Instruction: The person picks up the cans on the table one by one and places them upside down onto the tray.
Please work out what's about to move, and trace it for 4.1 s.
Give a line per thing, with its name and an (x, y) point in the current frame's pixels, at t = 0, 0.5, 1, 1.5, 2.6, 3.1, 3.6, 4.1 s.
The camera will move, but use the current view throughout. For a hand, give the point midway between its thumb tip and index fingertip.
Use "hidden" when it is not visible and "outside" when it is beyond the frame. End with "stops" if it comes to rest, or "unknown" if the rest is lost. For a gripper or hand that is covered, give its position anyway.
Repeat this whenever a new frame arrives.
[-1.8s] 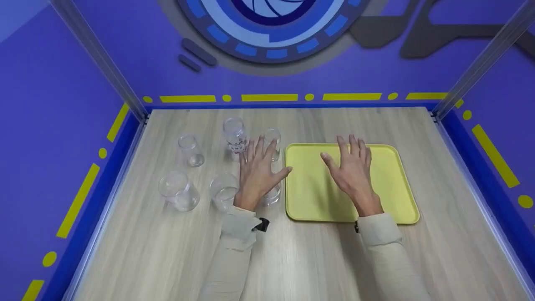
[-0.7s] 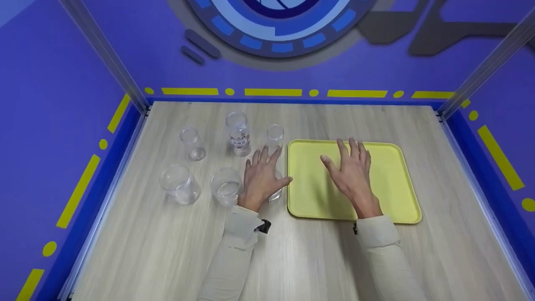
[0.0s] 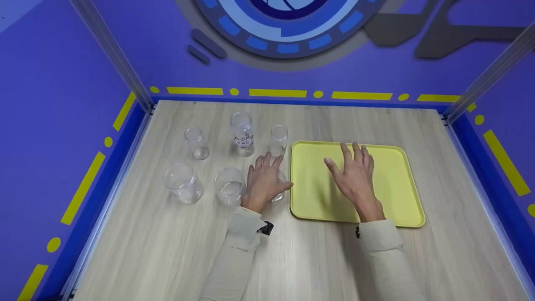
short clear plastic can: (273, 186) (273, 186) (273, 186) (272, 184) (273, 179) (275, 177) (278, 175) (281, 172)
left hand: (290, 172) (289, 175) (287, 179) (285, 179) (285, 170) (284, 168) (283, 165) (283, 162)

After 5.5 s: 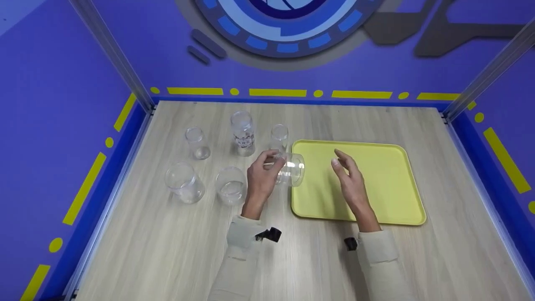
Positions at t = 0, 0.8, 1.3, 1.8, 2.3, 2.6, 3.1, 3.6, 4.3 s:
short clear plastic can: (287, 169) (289, 168) (293, 169) (298, 169) (299, 169) (300, 169) (302, 170) (304, 171) (307, 172)
left hand: (284, 159) (284, 157) (289, 157) (293, 157) (294, 157) (294, 158) (297, 159) stops
right hand: (337, 159) (338, 158) (332, 160) (325, 162) (320, 164) (319, 165) stops

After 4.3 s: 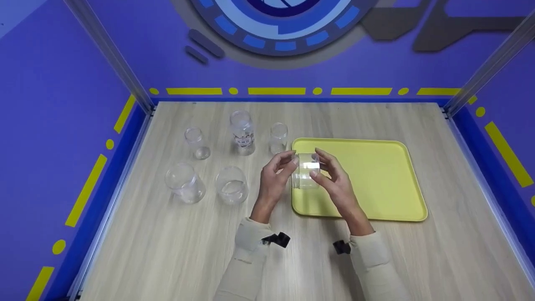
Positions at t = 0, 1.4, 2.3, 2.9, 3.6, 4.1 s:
short clear plastic can: (307, 170) (324, 164) (332, 162) (336, 164) (341, 164) (346, 165)
left hand: (299, 159) (286, 158) (281, 160) (274, 161) (267, 160) (265, 161)
right hand: (316, 164) (334, 158) (339, 157) (341, 159) (346, 160) (350, 161)

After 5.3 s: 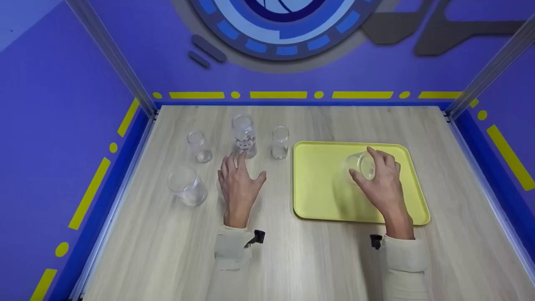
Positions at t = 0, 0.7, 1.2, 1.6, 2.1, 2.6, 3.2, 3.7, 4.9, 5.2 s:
short clear plastic can: (359, 168) (369, 168) (376, 169) (381, 169) (386, 171) (390, 174) (394, 176) (396, 178) (398, 182) (399, 183)
left hand: (258, 166) (256, 165) (256, 166) (253, 166) (250, 168) (247, 167) (246, 169) (244, 172) (245, 178) (245, 177)
right hand: (363, 163) (373, 162) (379, 163) (385, 164) (389, 166) (393, 167) (398, 170) (400, 170) (402, 175) (403, 175)

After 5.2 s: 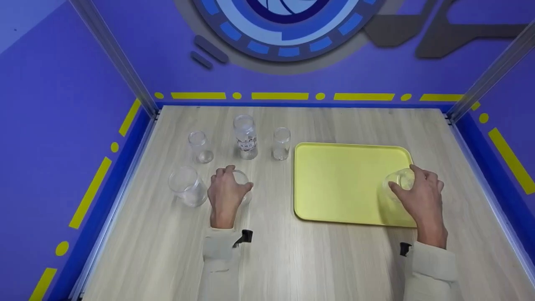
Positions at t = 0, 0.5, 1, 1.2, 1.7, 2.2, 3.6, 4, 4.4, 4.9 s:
short clear plastic can: (400, 186) (402, 188) (403, 191) (403, 192) (405, 196) (406, 198) stops
tall clear plastic can: (234, 188) (235, 187) (235, 186) (235, 186) (237, 184) (239, 183) (241, 177) (242, 174) stops
left hand: (246, 178) (246, 177) (245, 175) (245, 175) (244, 172) (243, 171) (239, 165) (235, 163) stops
right hand: (404, 178) (405, 179) (406, 182) (406, 183) (407, 186) (407, 188) (406, 189) (406, 189) (406, 188) (409, 179)

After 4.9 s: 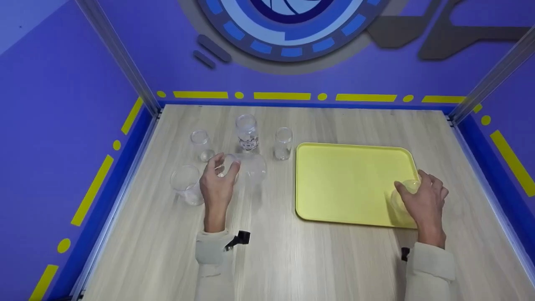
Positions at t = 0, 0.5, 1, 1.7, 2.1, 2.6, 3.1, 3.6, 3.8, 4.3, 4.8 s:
tall clear plastic can: (243, 170) (244, 167) (245, 165) (249, 165) (250, 165) (252, 165) (255, 166) (259, 165) (261, 164) (264, 163) (266, 164)
left hand: (233, 162) (232, 160) (231, 159) (235, 158) (236, 158) (238, 158) (240, 158) (243, 158) (244, 157) (247, 156) (250, 157)
right hand: (411, 180) (417, 173) (415, 171) (407, 169) (403, 168) (396, 167) (393, 166) (389, 167) (388, 166) (383, 165) (378, 165)

